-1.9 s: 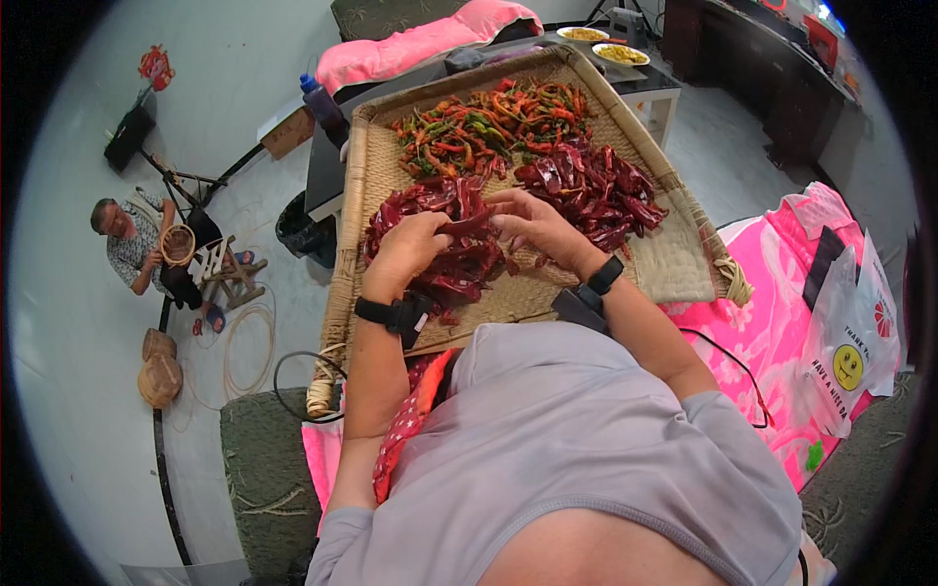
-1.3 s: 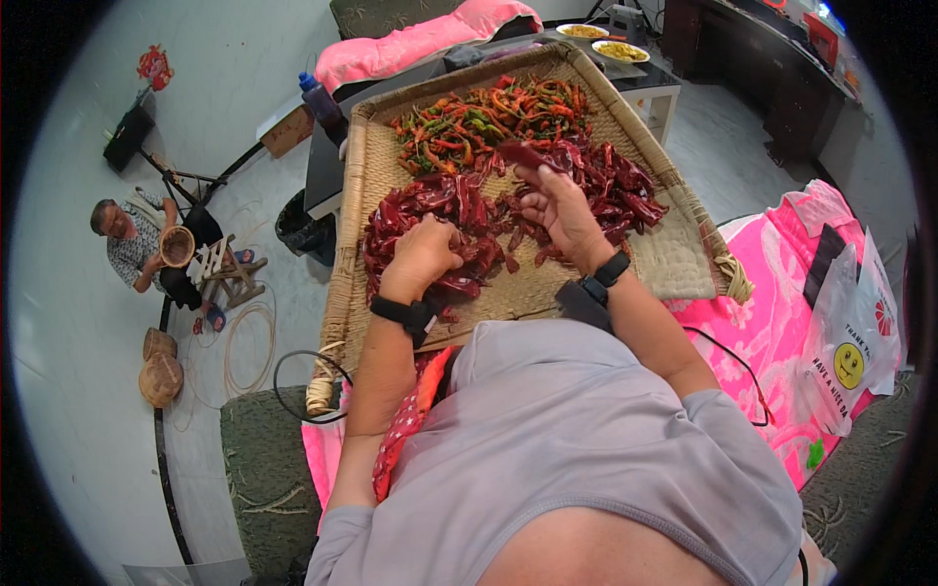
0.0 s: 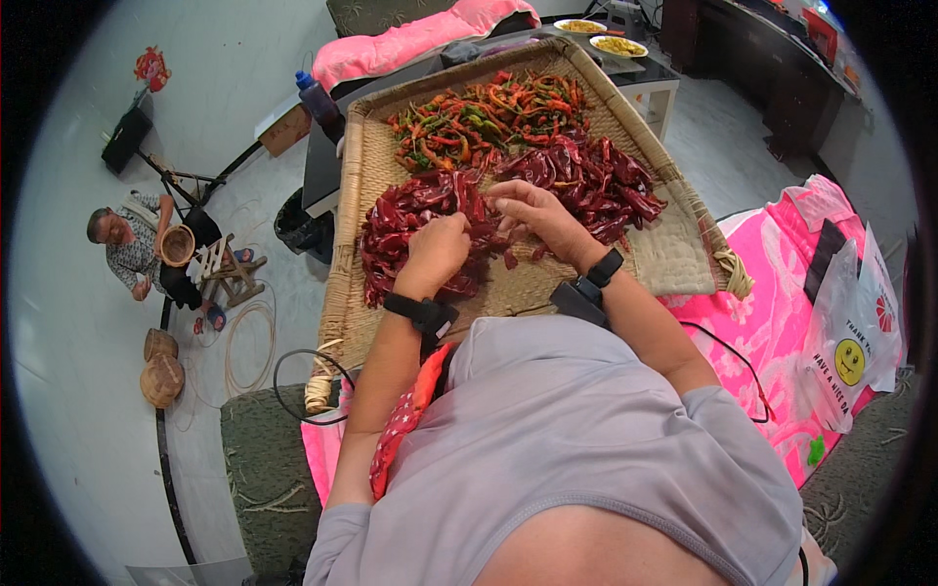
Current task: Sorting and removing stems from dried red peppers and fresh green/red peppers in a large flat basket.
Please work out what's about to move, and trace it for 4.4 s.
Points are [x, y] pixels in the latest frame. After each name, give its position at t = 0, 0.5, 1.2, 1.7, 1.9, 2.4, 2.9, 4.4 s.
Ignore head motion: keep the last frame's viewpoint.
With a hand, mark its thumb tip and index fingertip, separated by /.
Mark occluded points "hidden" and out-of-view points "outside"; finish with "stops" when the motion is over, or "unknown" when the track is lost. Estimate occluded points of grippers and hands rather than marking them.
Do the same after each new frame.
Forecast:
slender dried red pepper: hidden hidden [489, 205] [528, 149] hidden hidden hidden hidden
left hand: [468, 238]/[463, 231] [467, 212]/[459, 206] [475, 224]/[469, 218] [470, 201]/[462, 197] [477, 220]/[469, 211] [478, 221]/[479, 213] [437, 214]/[431, 182] [450, 274]/[443, 242]
right hand: [502, 202]/[491, 193] [511, 198]/[499, 202] [512, 199]/[506, 183] [529, 177]/[521, 175] [553, 161]/[537, 157] [504, 212]/[498, 194] [585, 152]/[539, 157] [539, 170]/[518, 169]

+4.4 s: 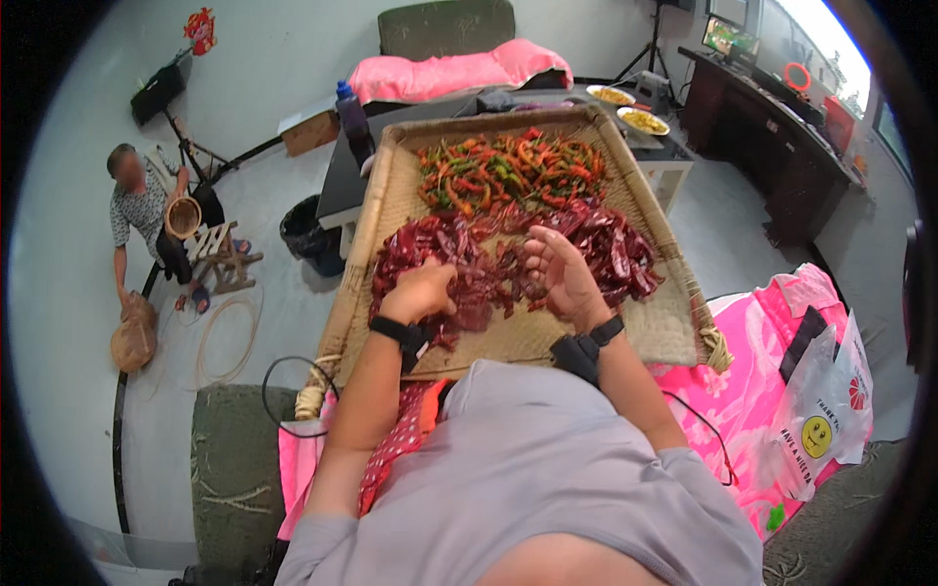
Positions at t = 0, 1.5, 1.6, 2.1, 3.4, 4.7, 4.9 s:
short dried red pepper: hidden [501, 318] [501, 318] [501, 316] [532, 238] hidden hidden
left hand: [451, 313]/[450, 281] [485, 275]/[481, 269] [496, 283]/[494, 280] [502, 336]/[504, 311] [517, 306]/[511, 296] [567, 320]/[566, 316] [557, 306]/[562, 298]
right hand: [555, 232]/[534, 227] [551, 232]/[534, 234] [518, 257]/[508, 259] [565, 227]/[555, 215] [556, 230]/[545, 229] [478, 267]/[468, 257] [475, 252]/[464, 243]

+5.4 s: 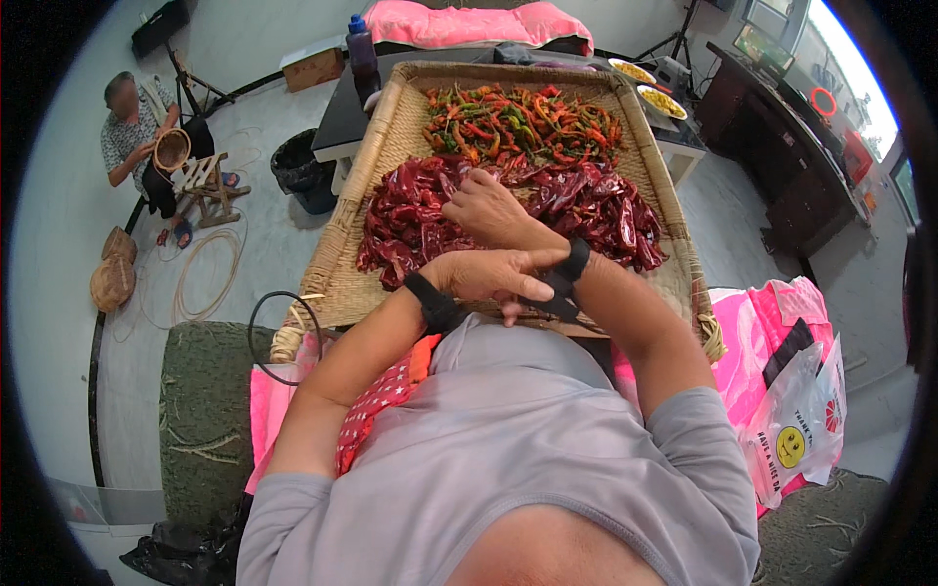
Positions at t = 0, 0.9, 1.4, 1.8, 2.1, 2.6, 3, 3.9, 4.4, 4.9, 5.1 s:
left hand: [550, 293]/[573, 263] [432, 245]/[418, 232] [466, 194]/[460, 185] [457, 264]/[462, 233] [457, 244]/[454, 238] [468, 215]/[470, 202] [455, 226]/[471, 208] [478, 211]/[471, 186] [469, 214]/[466, 195] [476, 221]/[485, 216] [480, 200]/[486, 195]
right hand: [458, 214]/[457, 210] [487, 229]/[486, 220] [483, 211]/[475, 218] [534, 177]/[514, 178] [515, 187]/[502, 189] [503, 197]/[502, 196] [528, 193]/[534, 173] [526, 186]/[535, 169] [531, 186]/[550, 165] [500, 197]/[498, 186] [523, 189]/[527, 173]

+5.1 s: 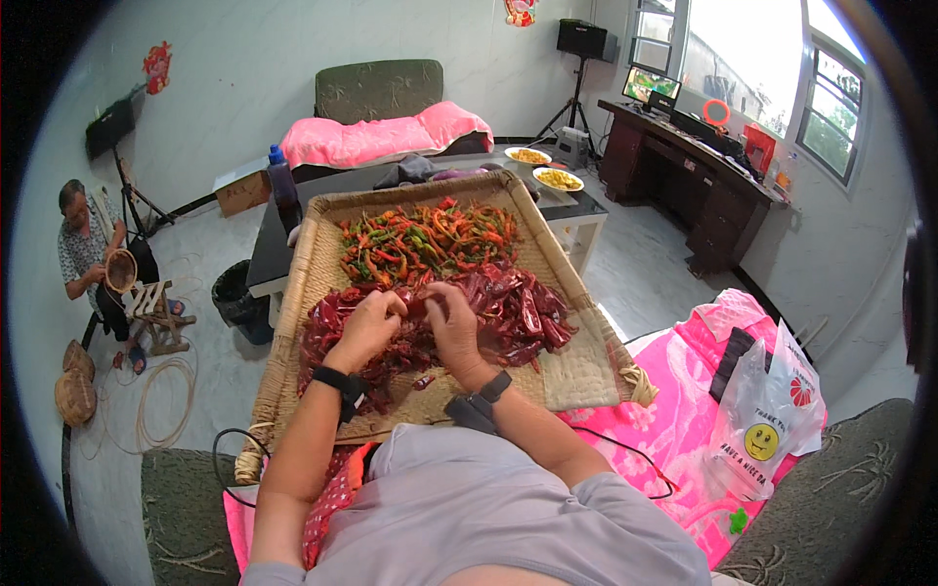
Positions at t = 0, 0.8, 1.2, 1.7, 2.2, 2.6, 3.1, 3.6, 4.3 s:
shiny dried red pepper: hidden hidden hidden hidden [390, 302] [430, 308] [431, 310] hidden hidden
large curved dried red pepper: hidden hidden hidden hidden hidden hidden hidden [428, 329] [453, 330]
left hand: [395, 321]/[399, 315] [382, 317]/[385, 304] [386, 320]/[394, 305] [393, 326]/[399, 305] [383, 304]/[380, 291] [376, 325]/[375, 313] [386, 332]/[387, 315] [443, 353]/[444, 353] [474, 353]/[469, 346]
right hand: [430, 304]/[430, 289] [445, 302]/[449, 278] [438, 306]/[440, 284] [443, 308]/[441, 290] [422, 315]/[424, 297] [401, 342]/[398, 324] [463, 292]/[475, 266] [474, 280]/[475, 260] [458, 251]/[451, 235]

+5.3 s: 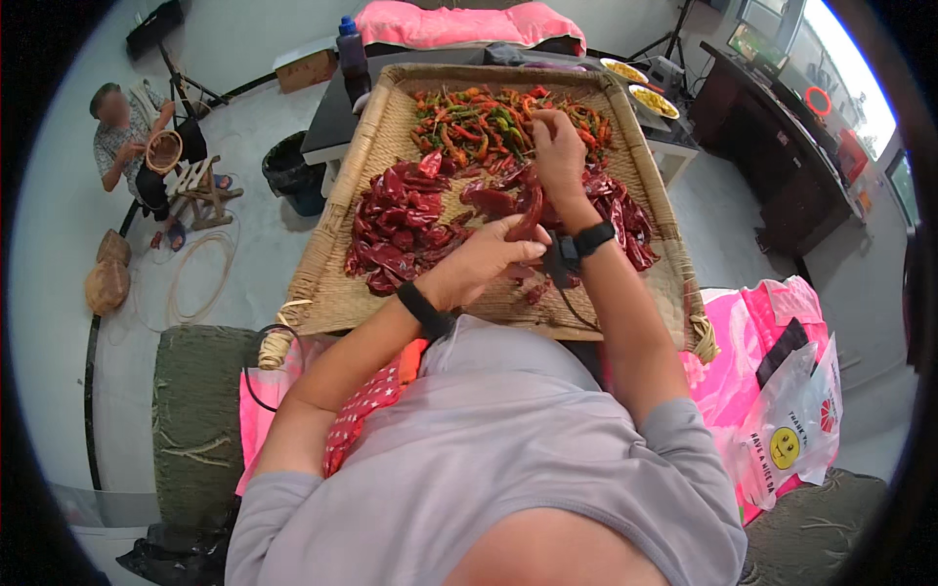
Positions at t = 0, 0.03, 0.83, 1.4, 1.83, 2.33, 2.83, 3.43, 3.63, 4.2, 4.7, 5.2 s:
large curved dried red pepper: [528, 211] [526, 206] [490, 204] [490, 204] [490, 204] [490, 204] [490, 204] hidden hidden hidden hidden hidden
left hand: [543, 243]/[547, 239] [540, 240]/[543, 236] [473, 175]/[466, 172] [451, 184]/[449, 163] [425, 190]/[423, 181] [466, 203]/[469, 188] [460, 167]/[452, 166] [418, 124]/[418, 130] [432, 119]/[417, 102] [465, 132]/[454, 120] [483, 138]/[470, 118] [582, 221]/[566, 230]
right hand: [531, 122]/[534, 115] [533, 122]/[535, 117] [575, 165]/[573, 159] [565, 182]/[561, 174] [563, 191]/[559, 184] [522, 182]/[521, 169] [544, 169]/[556, 156] [417, 239]/[435, 195] [416, 221]/[427, 197] [423, 237]/[427, 248] [432, 235]/[424, 246] [565, 119]/[553, 121]

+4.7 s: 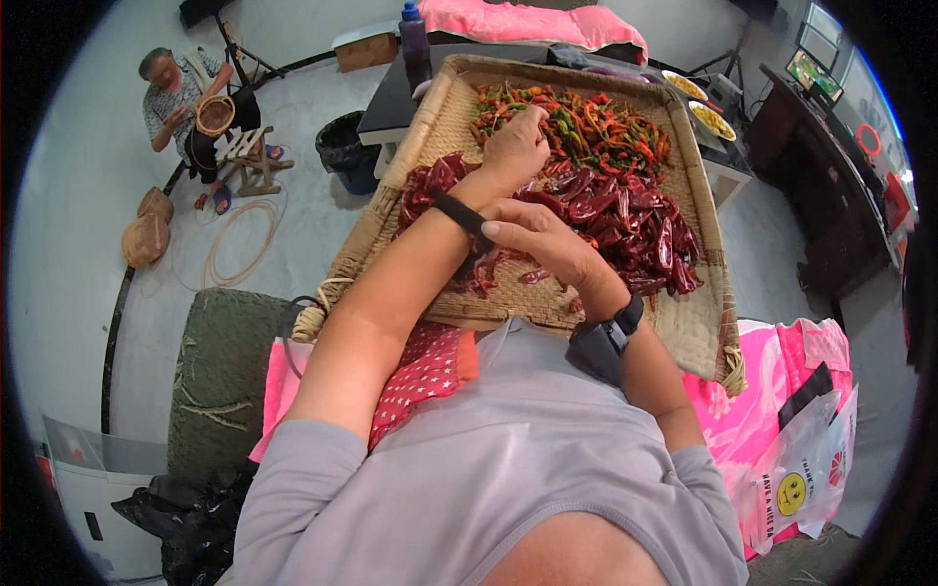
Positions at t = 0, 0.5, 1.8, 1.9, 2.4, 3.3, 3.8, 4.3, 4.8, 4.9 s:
broad wrinkled dried red pepper: hidden hidden hidden hidden hidden [505, 176] [503, 181] [532, 184] hidden hidden
left hand: [547, 138]/[536, 117] [638, 237]/[621, 244] [568, 205]/[566, 207] [534, 196]/[532, 189] [472, 201]/[470, 196] [507, 171]/[503, 158] [490, 170]/[493, 167] [523, 195]/[526, 185] [505, 200]/[520, 181] [498, 204]/[518, 187]
right hand: [489, 231]/[478, 240] [630, 130]/[618, 131] [566, 143]/[572, 138] [576, 149]/[570, 151] [607, 171]/[582, 159] [536, 196]/[528, 189] [596, 177]/[609, 165] [550, 189]/[558, 169] [618, 195]/[612, 182] [619, 196]/[613, 182]

